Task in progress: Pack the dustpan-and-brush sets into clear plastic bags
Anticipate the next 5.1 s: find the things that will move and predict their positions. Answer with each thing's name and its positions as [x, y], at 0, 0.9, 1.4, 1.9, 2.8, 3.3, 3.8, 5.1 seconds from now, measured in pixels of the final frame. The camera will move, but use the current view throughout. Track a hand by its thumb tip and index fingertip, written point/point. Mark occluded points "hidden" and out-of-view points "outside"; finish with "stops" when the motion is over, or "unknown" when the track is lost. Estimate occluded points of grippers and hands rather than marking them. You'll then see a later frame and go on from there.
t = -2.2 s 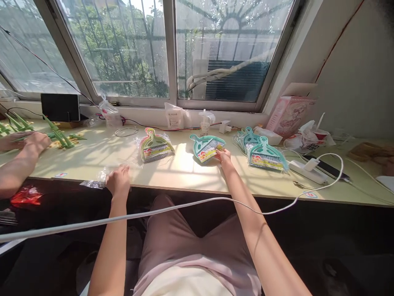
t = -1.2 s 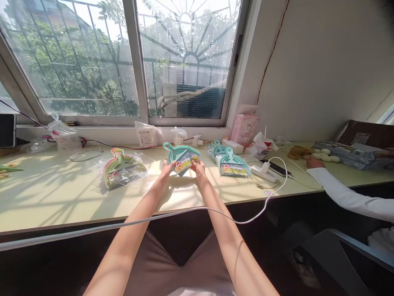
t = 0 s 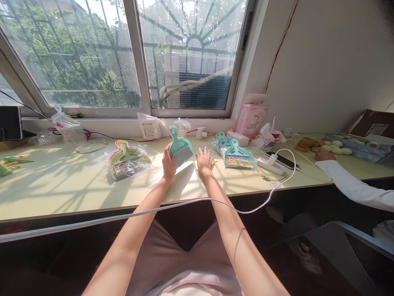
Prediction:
teal dustpan: [180, 150] [190, 151] [163, 148] [183, 163] [178, 157] [186, 164] [188, 167] [183, 157]
teal hand brush: [181, 151] [192, 151] [192, 155] [202, 169] [210, 174] [187, 167] [188, 167] [184, 158]
left hand: [171, 150]/[171, 143] [186, 159]/[187, 152] [152, 150]/[150, 146] [174, 156]/[173, 160] [166, 155]/[168, 151] [183, 153]/[181, 159] [186, 158]/[184, 159] [178, 156]/[175, 153]
right hand: [197, 154]/[198, 151] [187, 152]/[188, 151] [191, 149]/[189, 149] [197, 159]/[202, 158] [212, 167]/[211, 167] [190, 155]/[191, 154] [188, 155]/[200, 160] [201, 154]/[203, 155]

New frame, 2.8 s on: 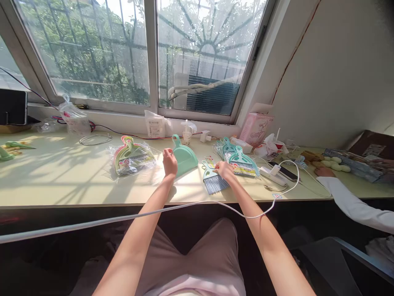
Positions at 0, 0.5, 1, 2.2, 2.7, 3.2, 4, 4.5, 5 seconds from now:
teal dustpan: [183, 158] [191, 166] [193, 170] [189, 158] [182, 155] [181, 155] [180, 153] [179, 154] [183, 159]
teal hand brush: [213, 178] [191, 169] [193, 170] [189, 160] [183, 156] [182, 156] [181, 155] [180, 156] [184, 160]
yellow printed label card: [217, 167] [217, 167] hidden [210, 168] [200, 165] [204, 165] [195, 165] [197, 164] [203, 160]
left hand: [172, 155]/[174, 151] [190, 154]/[186, 161] [192, 160]/[189, 160] [185, 157]/[181, 154] [180, 156]/[175, 153] [180, 154]/[174, 150] [177, 156]/[168, 151] [177, 155]/[170, 151] [185, 156]/[179, 151]
right hand: [216, 172]/[215, 171] [195, 158]/[196, 156] [194, 157]/[204, 163] [206, 158]/[207, 159] [198, 167]/[197, 166] [205, 166]/[207, 166] [196, 163]/[195, 167] [202, 165]/[202, 165] [204, 154]/[202, 154]

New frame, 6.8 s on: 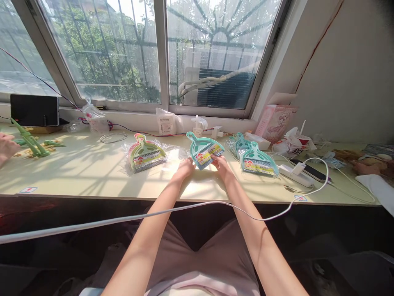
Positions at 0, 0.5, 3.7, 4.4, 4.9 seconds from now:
teal dustpan: [204, 150] [203, 160] [203, 147] stops
teal hand brush: [204, 150] [203, 158] [203, 147] stops
clear plastic bag: [176, 157] hidden [199, 143] [199, 147] [198, 148]

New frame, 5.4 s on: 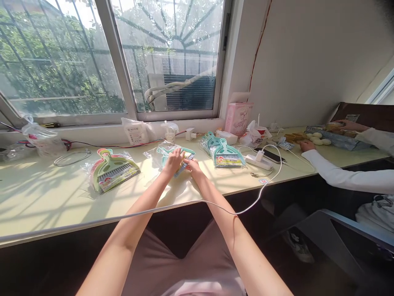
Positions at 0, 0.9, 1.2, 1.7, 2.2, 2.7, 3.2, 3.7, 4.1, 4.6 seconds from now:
teal dustpan: [176, 156] [183, 148] [188, 147] [187, 146] [181, 148] [180, 150] [176, 153] [172, 155] [170, 153] [181, 150]
teal hand brush: [176, 155] [183, 147] [188, 146] [187, 145] [181, 147] [180, 149] [176, 152] [172, 154] [171, 153] [182, 150]
yellow printed label card: [183, 160] [190, 152] [194, 152] [195, 150] [191, 154] [189, 149] [188, 155] stops
clear plastic bag: [170, 155] [179, 144] [183, 144] [183, 143] [178, 145] [176, 147] [171, 150] [169, 151] [168, 150] [179, 147]
left hand: [179, 158]/[183, 155] [181, 157]/[186, 146] [185, 158]/[189, 152] [189, 153]/[195, 147] [184, 152]/[191, 143] [185, 151]/[192, 143] [183, 149]/[192, 133] [183, 150]/[192, 140] [185, 149]/[191, 138] unknown
right hand: [180, 158]/[184, 158] [188, 154]/[189, 153] [193, 154]/[194, 152] [192, 152]/[193, 150] [186, 153]/[188, 152] [185, 152]/[188, 152] [181, 154]/[185, 155] [180, 157]/[183, 156] [179, 155]/[183, 156] [187, 154]/[188, 152]

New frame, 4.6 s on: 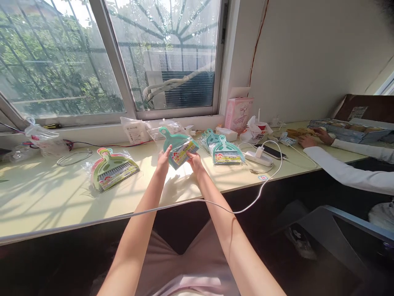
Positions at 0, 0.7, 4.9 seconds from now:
teal dustpan: [179, 148] [185, 145] [167, 161]
teal hand brush: [180, 148] [185, 144] [167, 160]
yellow printed label card: [184, 152] [189, 150] [169, 163]
clear plastic bag: [177, 145] [184, 143] [166, 161]
right hand: [186, 151]/[186, 150] [190, 149]/[192, 149] [176, 161]/[179, 164]

